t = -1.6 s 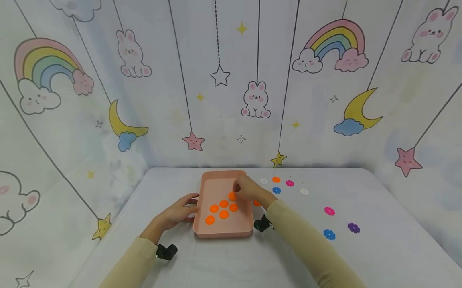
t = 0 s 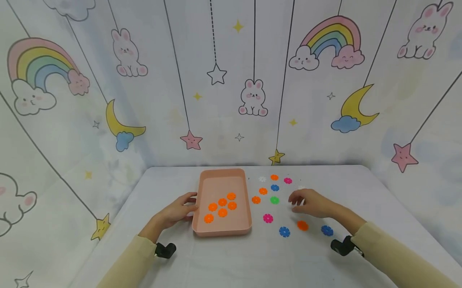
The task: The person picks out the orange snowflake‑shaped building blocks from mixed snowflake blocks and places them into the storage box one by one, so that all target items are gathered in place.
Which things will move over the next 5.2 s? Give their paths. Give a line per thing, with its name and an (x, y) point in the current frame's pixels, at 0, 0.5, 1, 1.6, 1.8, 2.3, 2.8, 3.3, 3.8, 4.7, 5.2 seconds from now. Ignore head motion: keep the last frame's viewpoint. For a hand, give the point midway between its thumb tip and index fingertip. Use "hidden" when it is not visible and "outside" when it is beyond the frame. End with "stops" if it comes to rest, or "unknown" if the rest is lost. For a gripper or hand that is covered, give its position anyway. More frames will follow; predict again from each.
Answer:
orange snowflake block: (302, 226) (302, 225) (303, 225) (287, 208) (274, 200) (236, 188) (221, 189) stops
right hand: (292, 207) (304, 224) (307, 226) (291, 207) (278, 200) (240, 188) (225, 190) (226, 190) (243, 181) (265, 192) (269, 191)

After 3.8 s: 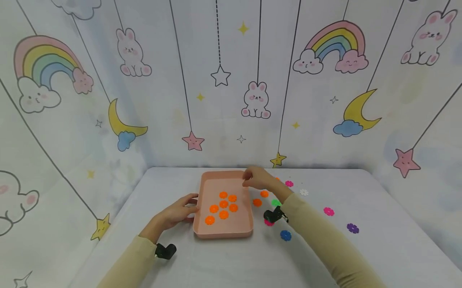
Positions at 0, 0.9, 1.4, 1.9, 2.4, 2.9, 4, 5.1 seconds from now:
orange snowflake block: (264, 194) (264, 194) (266, 192) (259, 185) (223, 188) (215, 198) stops
right hand: (245, 183) (266, 194) (270, 193) (263, 186) (227, 190) (219, 198) (265, 179) (279, 181)

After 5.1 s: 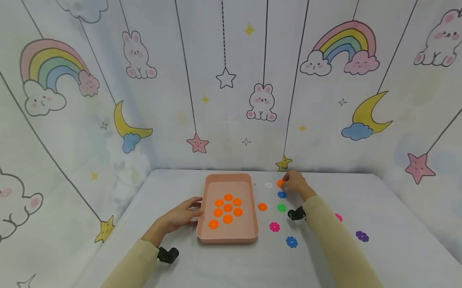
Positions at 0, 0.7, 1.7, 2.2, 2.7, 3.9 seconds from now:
orange snowflake block: (281, 183) (262, 178) (218, 193) stops
right hand: (285, 184) (266, 179) (223, 192) (226, 187) (252, 185) (266, 205)

